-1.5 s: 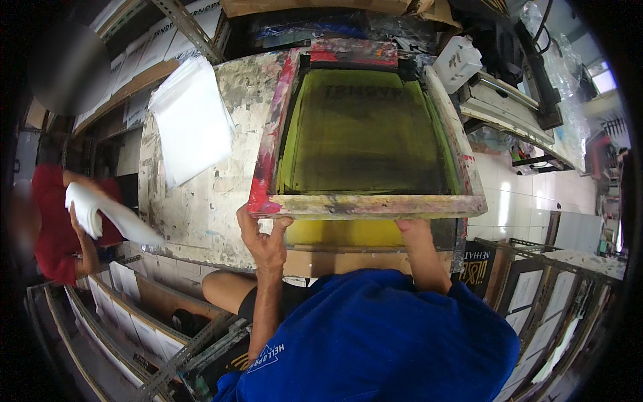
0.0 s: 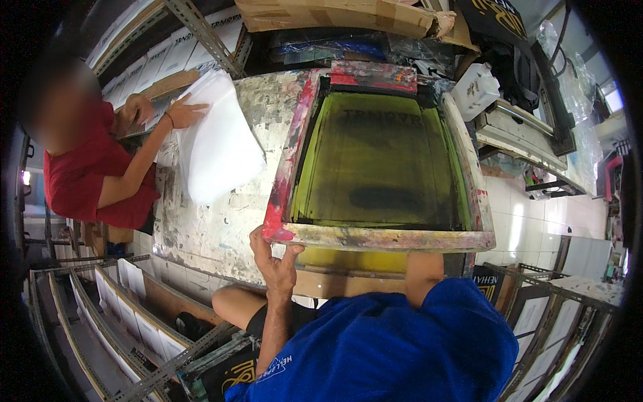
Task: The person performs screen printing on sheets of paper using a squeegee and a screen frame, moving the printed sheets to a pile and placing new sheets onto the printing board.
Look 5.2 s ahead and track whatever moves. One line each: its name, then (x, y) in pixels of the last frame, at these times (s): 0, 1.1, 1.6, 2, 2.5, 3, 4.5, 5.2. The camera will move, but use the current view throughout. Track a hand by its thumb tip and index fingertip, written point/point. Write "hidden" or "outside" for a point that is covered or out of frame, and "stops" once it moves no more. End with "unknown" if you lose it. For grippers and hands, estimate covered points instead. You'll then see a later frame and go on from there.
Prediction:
wooden screen printing frame with green mesh: (380, 161) (390, 153) (392, 159) (394, 159) (360, 172) (356, 173) (374, 160) (382, 160)
black cloth rag: hidden hidden (460, 219) (484, 236) (428, 240) (434, 234) hidden hidden
left hand: (304, 244)/(279, 227) (276, 206)/(255, 191) (282, 210)/(262, 192) (287, 208)/(266, 190) (316, 214)/(277, 193) (313, 232)/(279, 210) (305, 246)/(262, 213) (304, 248)/(262, 214)
right hand: (390, 206)/(398, 193) (468, 186)/(485, 169) (473, 219)/(479, 212) (503, 223)/(501, 219) (411, 239)/(419, 219) (425, 235)/(435, 221) (369, 170)/(377, 157) (421, 159)/(430, 151)

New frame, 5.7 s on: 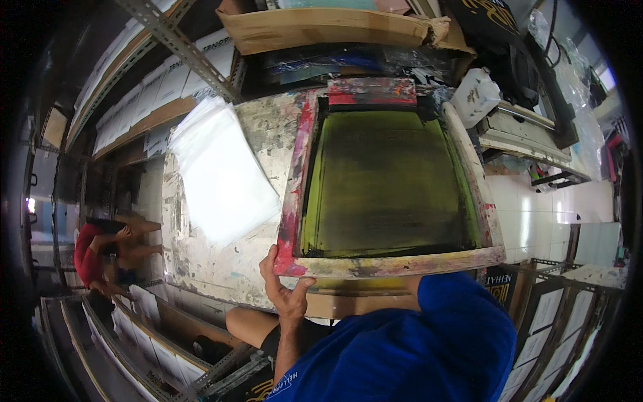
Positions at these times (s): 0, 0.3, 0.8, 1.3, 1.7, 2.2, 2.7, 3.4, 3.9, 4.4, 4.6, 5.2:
wooden screen printing frame with green mesh: (390, 184) (386, 185) (396, 192) (395, 172) (377, 162) (396, 168) (391, 172) (389, 125) (398, 76) (414, 70) (414, 81) (410, 83)
black cloth rag: hidden hidden (471, 273) (465, 270) (479, 187) (483, 218) stops
white test sheet with smudged TRNOVR print: hidden hidden hidden hidden hidden hidden hidden (292, 292) (292, 292) (290, 284) (286, 292) (298, 280)
left hand: (318, 278)/(272, 247) (317, 275)/(274, 247) (306, 261)/(268, 236) (273, 236)/(247, 211) (273, 224)/(247, 201) (292, 230)/(261, 205) (293, 232)/(260, 208) (315, 340)/(311, 339) (308, 257)/(297, 259) (312, 263)/(304, 260) (301, 261)/(288, 263) (307, 257)/(301, 255)
right hand: (438, 169)/(446, 161) (414, 204)/(423, 192) (470, 247)/(465, 236) (451, 267)/(463, 257) (443, 207)/(456, 192) (464, 212)/(484, 198) (415, 238)/(439, 207) (471, 156)/(499, 123) (498, 121)/(538, 76) (516, 124)/(545, 88) (522, 135)/(554, 101) (509, 141)/(559, 111)

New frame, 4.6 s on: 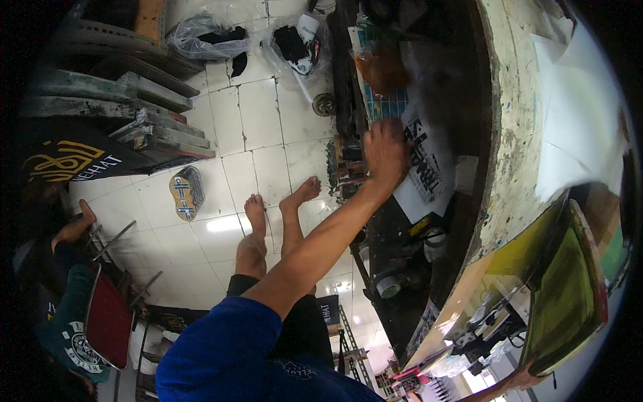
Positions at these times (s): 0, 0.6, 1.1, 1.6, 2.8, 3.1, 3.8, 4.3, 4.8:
wooden screen printing frame with green mesh: (563, 291) (564, 291) (567, 294) (563, 296) (580, 325) (583, 323) (552, 301) (518, 264) (521, 265)
red ink-stained squeegee: (559, 245) (559, 245) (559, 245) (559, 245) (559, 245) (559, 245) (559, 245) (554, 247) (539, 252)
white test sheet with smudged TRNOVR print: (424, 166) (415, 166) (419, 176) (433, 212) (550, 394) (552, 347) hidden hidden hidden
left hand: (409, 142)/(401, 118) (409, 148)/(407, 135) (375, 146)/(375, 134) (371, 160)/(374, 143) (503, 335)/(526, 282) (494, 243)/(500, 227) (530, 297)/(563, 239) (477, 263)/(508, 228) (479, 265)/(510, 231)
right hand: (541, 359)/(550, 370) (538, 354)/(550, 374) (535, 353)/(546, 370) (535, 342)/(549, 361) (557, 339)/(574, 350) (559, 341)/(575, 351) (499, 346)/(519, 349) (544, 253)/(563, 259) (533, 254)/(560, 249)

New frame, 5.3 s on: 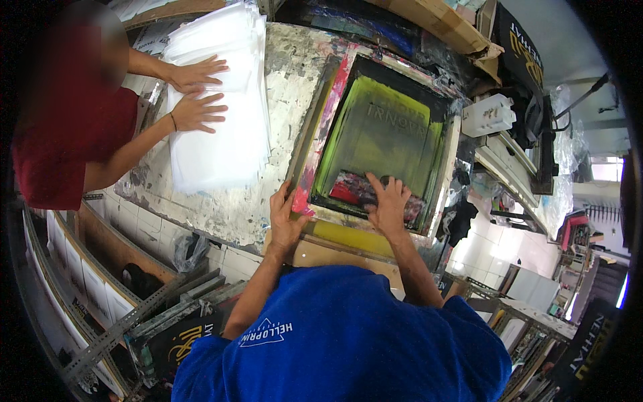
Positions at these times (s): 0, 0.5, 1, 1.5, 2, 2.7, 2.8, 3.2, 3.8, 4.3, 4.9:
wooden screen printing frame with green mesh: (382, 146) (376, 149) (386, 147) (441, 122) (458, 102) (448, 80) (449, 79) (459, 89) (401, 151) (383, 148) (376, 147)
red ink-stained squeegee: (377, 198) (403, 90) (398, 141) (477, 122) (487, 61) (485, 26) (486, 25) (495, 48) (413, 214) (377, 196) (407, 82)
white test sheet with smudged TRNOVR print: (397, 254) (397, 254) (397, 254) (397, 254) (375, 226) (240, 294) (246, 287) (263, 266) hidden hidden hidden
left hand: (311, 217)/(298, 188) (311, 221)/(298, 192) (319, 219)/(298, 189) (335, 169)/(306, 149) (297, 184)/(292, 177) (245, 332)/(239, 326) (246, 323)/(241, 317) (234, 268)/(227, 264) (326, 201)/(297, 154) (310, 217)/(298, 189) (308, 222)/(296, 195)
right hand: (370, 207)/(371, 171) (395, 101)/(397, 71) (407, 146)/(408, 115) (471, 128)/(481, 85) (489, 70)/(491, 33) (491, 40)/(490, 11) (494, 41)/(494, 13) (493, 52)/(494, 22) (405, 195)/(412, 168) (370, 201)/(373, 170) (400, 90)/(402, 65)

